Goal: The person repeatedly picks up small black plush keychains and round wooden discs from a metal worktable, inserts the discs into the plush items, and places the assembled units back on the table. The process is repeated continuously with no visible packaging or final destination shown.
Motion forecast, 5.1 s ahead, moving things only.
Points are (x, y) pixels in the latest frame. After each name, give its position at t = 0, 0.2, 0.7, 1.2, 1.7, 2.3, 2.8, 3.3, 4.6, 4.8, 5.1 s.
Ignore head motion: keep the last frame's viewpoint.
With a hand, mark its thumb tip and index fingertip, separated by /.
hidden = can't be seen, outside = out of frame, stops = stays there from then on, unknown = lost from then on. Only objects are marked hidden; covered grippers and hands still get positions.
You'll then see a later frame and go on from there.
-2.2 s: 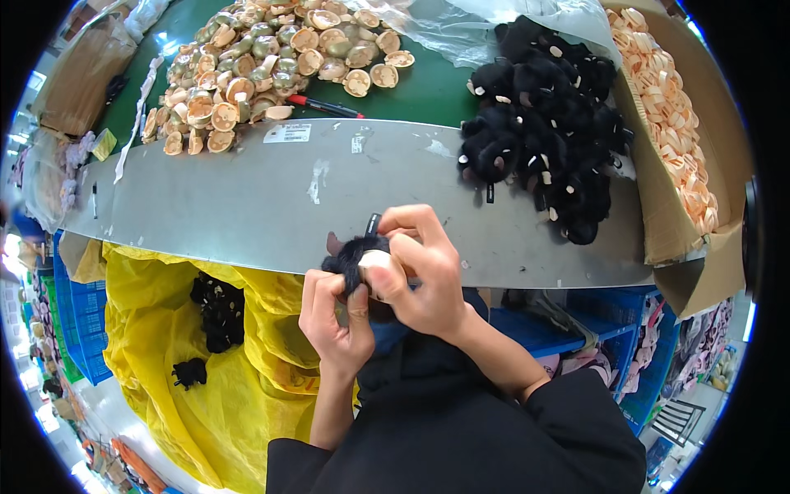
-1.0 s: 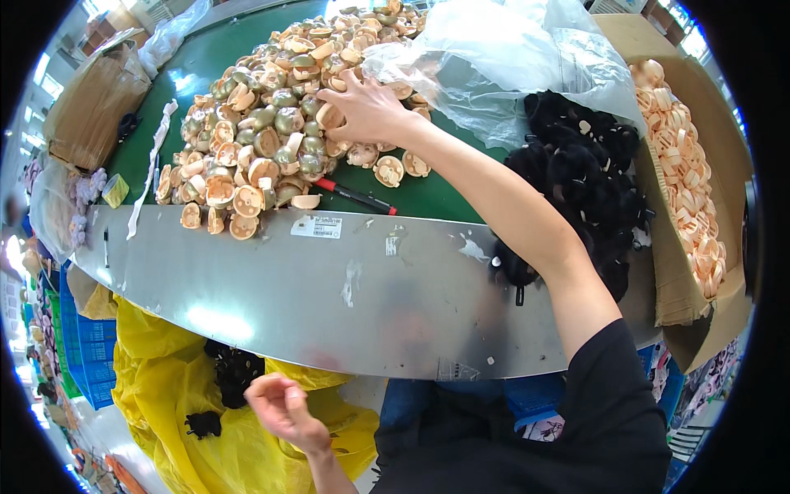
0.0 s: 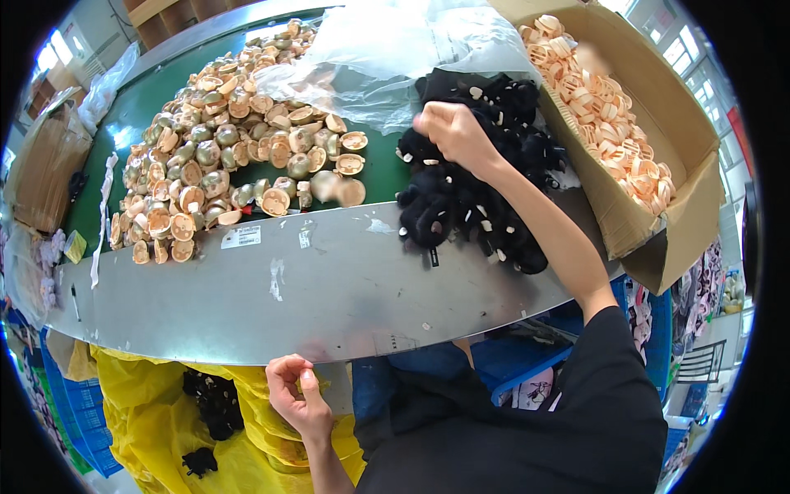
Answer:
black plush keychain: (427, 217) (427, 219) (372, 354) (356, 362) (345, 348) (339, 359) (332, 387) (334, 386) (324, 374) (324, 380) (330, 390)
gold domed shell: hidden hidden hidden hidden hidden hidden (400, 354) (407, 372) (354, 370) (350, 382) (359, 365)
left hand: (306, 371)/(301, 366) (304, 370)/(300, 364) (371, 364)/(348, 329) (328, 370)/(323, 334) (330, 389)/(286, 372) (343, 410)/(328, 352) (278, 374)/(308, 338) (332, 377)/(310, 342) (342, 378)/(340, 369) (343, 380)/(344, 369) (329, 390)/(331, 375)
right hand: (419, 121)/(433, 136) (450, 212)/(430, 192) (387, 334)/(385, 334) (369, 344)/(375, 346) (361, 341)/(376, 348) (366, 405)/(342, 386) (402, 334)/(374, 336) (386, 383)/(383, 357) (337, 397)/(336, 345) (339, 406)/(327, 358) (345, 384)/(342, 356)

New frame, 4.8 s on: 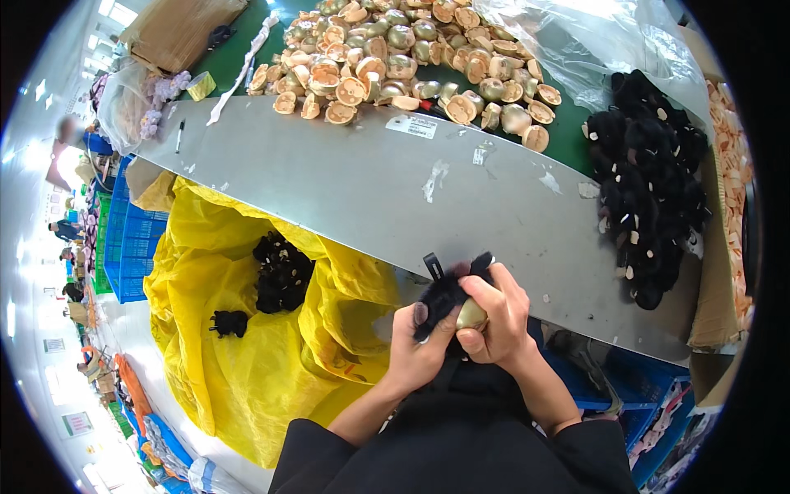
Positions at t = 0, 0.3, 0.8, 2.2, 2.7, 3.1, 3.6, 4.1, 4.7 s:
black plush keychain: (444, 300) (448, 313) (467, 311) (471, 313) (471, 340) (488, 372) (488, 369) (463, 336) (498, 308)
gold domed shell: (473, 314) (491, 300) (492, 275) (495, 313) (494, 351) hidden hidden hidden hidden
left hand: (459, 310)/(464, 299) (449, 312)/(455, 298) (473, 344)/(474, 300) (483, 314)/(464, 302) (481, 354)/(463, 331) (489, 367)/(473, 346) (493, 372)/(464, 356) (480, 335)/(447, 318) (487, 323)/(472, 317)
right hand: (447, 333)/(463, 278) (467, 314)/(480, 284) (475, 279)/(475, 263) (511, 322)/(481, 275) (511, 366)/(465, 311) (478, 416)/(499, 385) (495, 386)/(517, 371) (452, 382)/(488, 329) (487, 332)/(504, 255)

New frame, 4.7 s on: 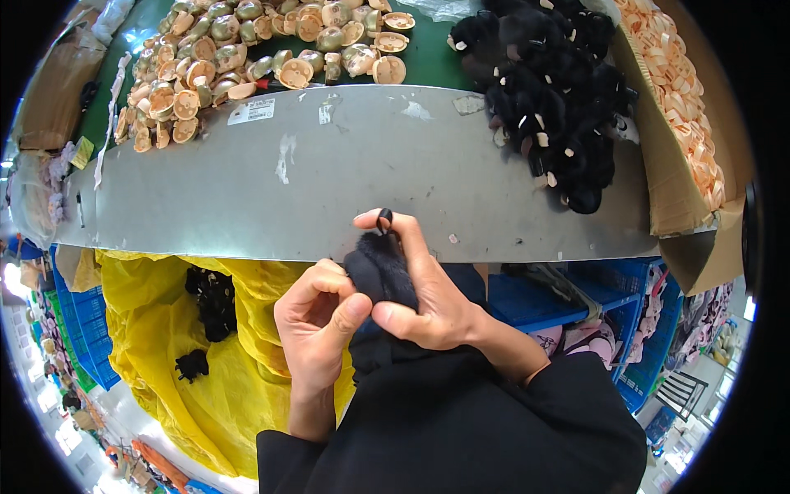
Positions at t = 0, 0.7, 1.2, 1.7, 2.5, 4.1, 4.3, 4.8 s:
black plush keychain: (380, 278) (348, 308) (363, 299) (338, 258) (351, 269) (346, 308) (340, 306) (342, 298)
peach slotted plastic cap: hidden hidden hidden hidden (662, 65) (386, 318) (376, 299) (371, 294)
left hand: (369, 301)/(353, 298) (366, 299)/(361, 280) (374, 315)/(336, 251) (330, 271)/(287, 228) (354, 278)/(334, 250) (379, 327)/(398, 282) (390, 308)/(381, 275) (371, 283)/(322, 262)
right hand: (380, 307)/(369, 216) (377, 299)/(362, 299) (378, 273)/(380, 298) (660, 62)/(663, 63) (652, 54)/(659, 77) (376, 290)/(357, 284) (362, 274)/(360, 258) (328, 240)/(359, 263)

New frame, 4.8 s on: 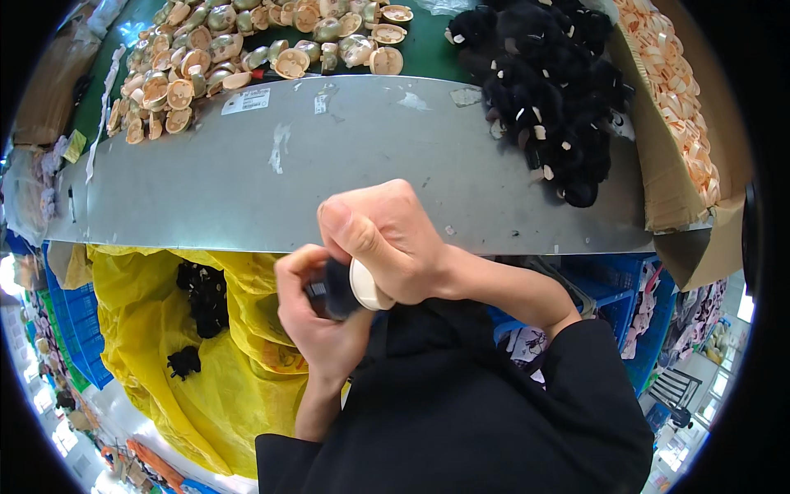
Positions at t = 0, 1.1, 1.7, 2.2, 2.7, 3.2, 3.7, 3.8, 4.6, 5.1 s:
black plush keychain: (338, 289) (338, 239) (180, 323) hidden hidden hidden hidden hidden hidden hidden
black plush keychain: hidden hidden hidden outside outside (403, 70) (348, 249) (347, 256) (318, 269) (357, 291)
gold domed shell: (291, 63) (291, 63) (292, 64) (396, 1) (401, 57) (407, 142) (410, 249) (411, 259) (402, 300) (417, 265)
left hand: (367, 274)/(317, 252) (354, 258)/(349, 263) (182, 360)/(170, 360) (264, 286)/(260, 284) (324, 218)/(321, 217) (372, 220)/(338, 168) (333, 256)/(321, 234) (329, 251)/(319, 230) (341, 284)/(328, 231) (338, 293)/(333, 244)
right hand: (325, 227)/(356, 252) (354, 212)/(343, 205) (290, 63)/(311, 45) (395, 2)/outside (502, 9)/outside (458, 111)/(444, 100) (363, 257)/(373, 237) (365, 269)/(370, 252) (393, 296)/(385, 261) (375, 268)/(379, 258)

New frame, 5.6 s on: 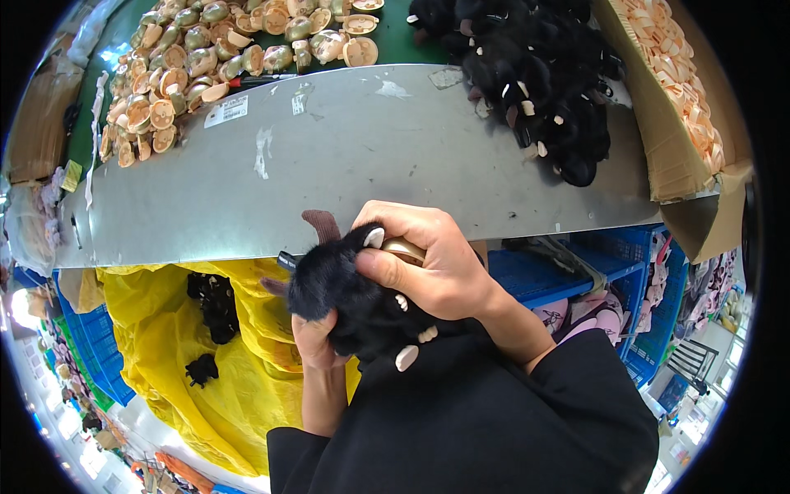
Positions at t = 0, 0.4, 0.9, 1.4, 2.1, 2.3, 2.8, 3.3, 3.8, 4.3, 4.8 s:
black plush keychain: (352, 296) (340, 284) (319, 283) (321, 282) (348, 294) (342, 292) (322, 302) (319, 285) (329, 262) (329, 282) (358, 339)
gold domed shell: (402, 252) (389, 251) (384, 261) (365, 250) (381, 250) (367, 231) (333, 246) (366, 267) (367, 233) (364, 270) (392, 350)
left hand: (321, 317)/(328, 252) (348, 292)/(328, 234) (327, 272)/(311, 239) (337, 282)/(324, 258) (361, 300)/(370, 275) (354, 304)/(368, 271) (339, 318)/(346, 284) (339, 277)/(327, 256) (347, 257)/(331, 246) (351, 276)/(321, 269) (361, 344)/(340, 327)
right hand: (361, 261)/(361, 254) (361, 252)/(368, 237) (362, 269)/(352, 239) (353, 249)/(351, 223) (366, 281)/(366, 227) (355, 263)/(352, 213) (316, 268)/(312, 236) (345, 302)/(351, 228) (331, 241)/(349, 186) (369, 279)/(350, 211) (416, 375)/(346, 297)

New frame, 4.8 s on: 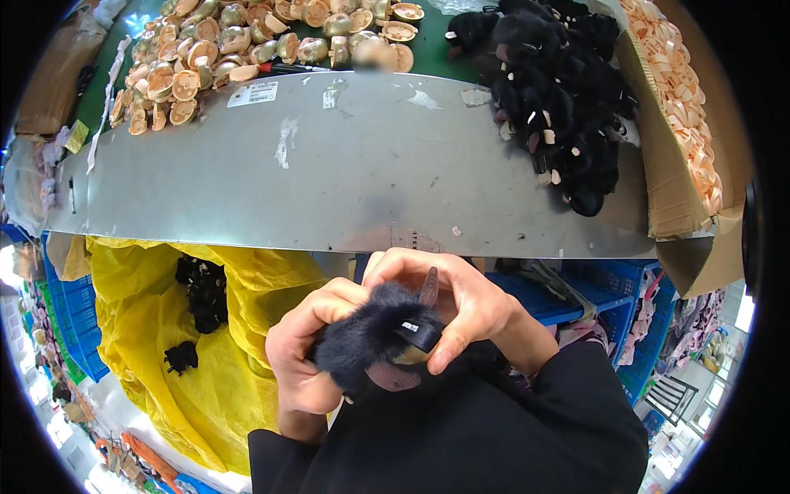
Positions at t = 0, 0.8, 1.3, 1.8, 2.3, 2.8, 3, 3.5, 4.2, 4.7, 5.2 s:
black plush keychain: (377, 340) (377, 389) (351, 301) (374, 267) (370, 293) (385, 315) (377, 299) (378, 343) (314, 291) (341, 278) (347, 273)
gold domed shell: (411, 353) (379, 334) (359, 322) (377, 278) (365, 313) hidden hidden hidden hidden hidden hidden
left hand: (383, 344)/(359, 326) (378, 416)/(348, 359) (356, 331)/(324, 294) (392, 282)/(360, 263) (347, 345)/(335, 263) (376, 320)/(359, 304) (378, 306)/(348, 306) (380, 346)/(335, 363) (332, 296)/(254, 254) (371, 303)/(320, 251) (350, 289)/(317, 242)
right hand: (433, 380)/(366, 296) (364, 421)/(410, 390) (361, 337)/(341, 289) (366, 297)/(380, 276) (358, 331)/(375, 293) (371, 368)/(404, 306) (373, 324)/(397, 290) (382, 361)/(391, 333) (350, 323)/(346, 314) (378, 289)/(362, 289) (661, 82)/(671, 61)

